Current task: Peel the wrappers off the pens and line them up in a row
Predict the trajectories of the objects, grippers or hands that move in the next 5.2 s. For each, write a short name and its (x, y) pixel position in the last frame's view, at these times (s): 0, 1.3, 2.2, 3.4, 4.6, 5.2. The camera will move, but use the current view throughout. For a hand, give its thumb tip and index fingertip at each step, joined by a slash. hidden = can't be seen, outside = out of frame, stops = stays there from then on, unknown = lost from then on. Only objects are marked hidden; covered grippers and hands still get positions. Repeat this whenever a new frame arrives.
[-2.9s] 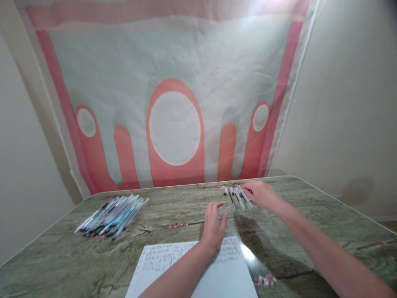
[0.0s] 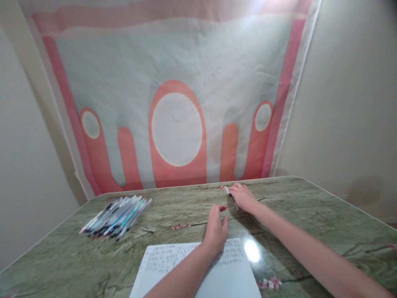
clear pen with black tip: hidden hidden (149, 204) (216, 236) stops
small clear pen cap: hidden hidden hidden (223, 207) (221, 192) (222, 193)
left hand: (226, 218)/(227, 209) (147, 204)/(147, 204) (154, 200)/(152, 203) (222, 208)/(226, 218) (222, 214)/(222, 215) (221, 214)/(222, 215)

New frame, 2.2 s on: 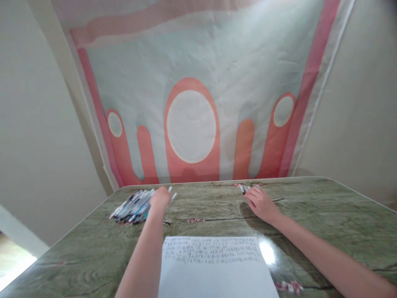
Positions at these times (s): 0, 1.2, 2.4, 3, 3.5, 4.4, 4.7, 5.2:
clear pen with black tip: (166, 196) (230, 232) (232, 232) (232, 233) (233, 229) (233, 230) (236, 234) (235, 233)
small clear pen cap: hidden (238, 203) (235, 189) stops
left hand: (170, 193)/(168, 196) (237, 204)/(241, 215) (237, 211)/(237, 212) (236, 211)/(237, 212) (233, 208)/(235, 209) (234, 207)/(237, 212) stops
right hand: (250, 199)/(244, 198) (240, 197)/(242, 206) (236, 183)/(236, 184) (238, 191)/(233, 187) (234, 192)/(233, 195) (231, 204)/(235, 208) (237, 193)/(236, 197) (235, 191)/(235, 192)

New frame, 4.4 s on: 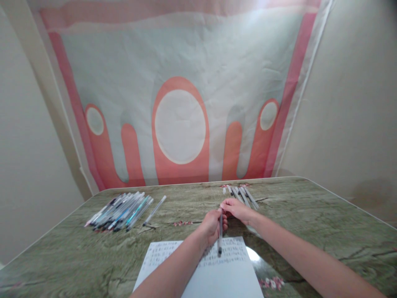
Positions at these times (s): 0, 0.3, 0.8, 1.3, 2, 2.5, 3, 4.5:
clear pen with black tip: (220, 232) (223, 236) (222, 235) (223, 235) (222, 235) (217, 217) (221, 204) (223, 204)
left hand: (222, 209)/(224, 214) (223, 211)/(225, 214) (222, 212)/(225, 215) (223, 212)/(225, 214) (222, 211)/(224, 213) (208, 201)/(210, 202) (220, 204)/(222, 202) (226, 205)/(226, 205)
right hand: (219, 206)/(223, 210) (225, 194)/(224, 198) (223, 192)/(224, 194) (225, 191)/(225, 193) (227, 192)/(226, 194) (229, 227)/(232, 234) (232, 218)/(234, 227) (237, 212)/(236, 223)

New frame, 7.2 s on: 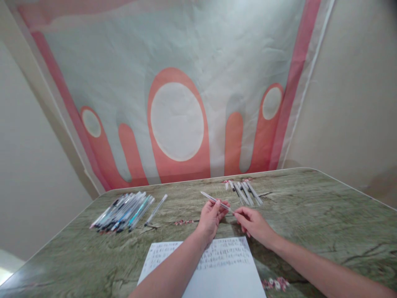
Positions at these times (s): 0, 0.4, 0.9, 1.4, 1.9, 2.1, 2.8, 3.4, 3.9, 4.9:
clear pen with black tip: (217, 201) (196, 199) (200, 198) (201, 198) (201, 198) (202, 198) (204, 197) (205, 196) (223, 188) (230, 189)
thin black ink refill: hidden (233, 203) (236, 187) (232, 192) (231, 192) (234, 190) hidden hidden hidden hidden
left hand: (219, 202)/(219, 203) (199, 198)/(201, 199) (204, 198)/(205, 199) (204, 198)/(206, 199) (205, 198)/(207, 199) (205, 198)/(207, 199) (208, 198)/(210, 199) (210, 198)/(213, 199) (221, 206)/(220, 200) (222, 209)/(221, 203)
right hand: (236, 215)/(234, 218) (247, 209)/(248, 214) (243, 191)/(246, 195) (241, 196)/(241, 200) (238, 201)/(240, 205) (238, 200)/(239, 203) (227, 190)/(229, 187) (226, 185)/(228, 187) (222, 194)/(223, 197) (229, 193)/(231, 192)

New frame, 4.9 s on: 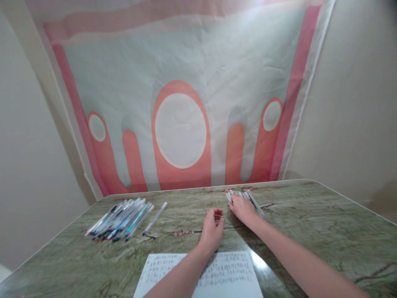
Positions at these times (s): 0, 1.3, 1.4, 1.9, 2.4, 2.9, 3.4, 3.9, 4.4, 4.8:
clear pen with black tip: (155, 219) (171, 209) (187, 213) (211, 230) (209, 231) (208, 232) (211, 236) stops
small clear pen cap: hidden hidden hidden (218, 208) (218, 210) (218, 210) (221, 197) (218, 197) stops
left hand: (224, 219)/(223, 213) (176, 206)/(177, 205) (191, 205)/(193, 205) (218, 214)/(219, 215) (219, 213)/(220, 217) (219, 212)/(219, 216) (215, 211)/(217, 215) stops
right hand: (231, 203)/(233, 202) (214, 218)/(214, 220) (216, 213)/(215, 216) (220, 203)/(218, 209) (217, 208)/(219, 215) (218, 207)/(220, 214) (224, 193)/(223, 197) (219, 194)/(221, 196) (228, 193)/(227, 194) (227, 198)/(229, 198)

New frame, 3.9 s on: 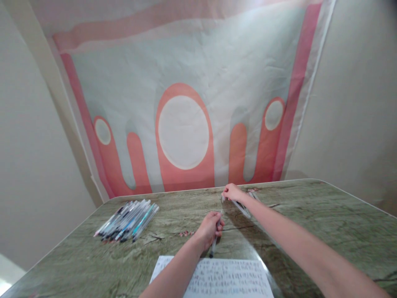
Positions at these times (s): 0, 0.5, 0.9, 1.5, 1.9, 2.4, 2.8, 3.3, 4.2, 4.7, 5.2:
right hand: (223, 195)/(225, 197) (232, 194)/(232, 195) (231, 199)/(233, 198) (229, 198)/(228, 197) (226, 201)/(220, 201) (226, 200)/(222, 201) (224, 198)/(221, 200) (218, 209)/(219, 212) (217, 207)/(218, 210) (226, 194)/(226, 196) (223, 199)/(223, 201)

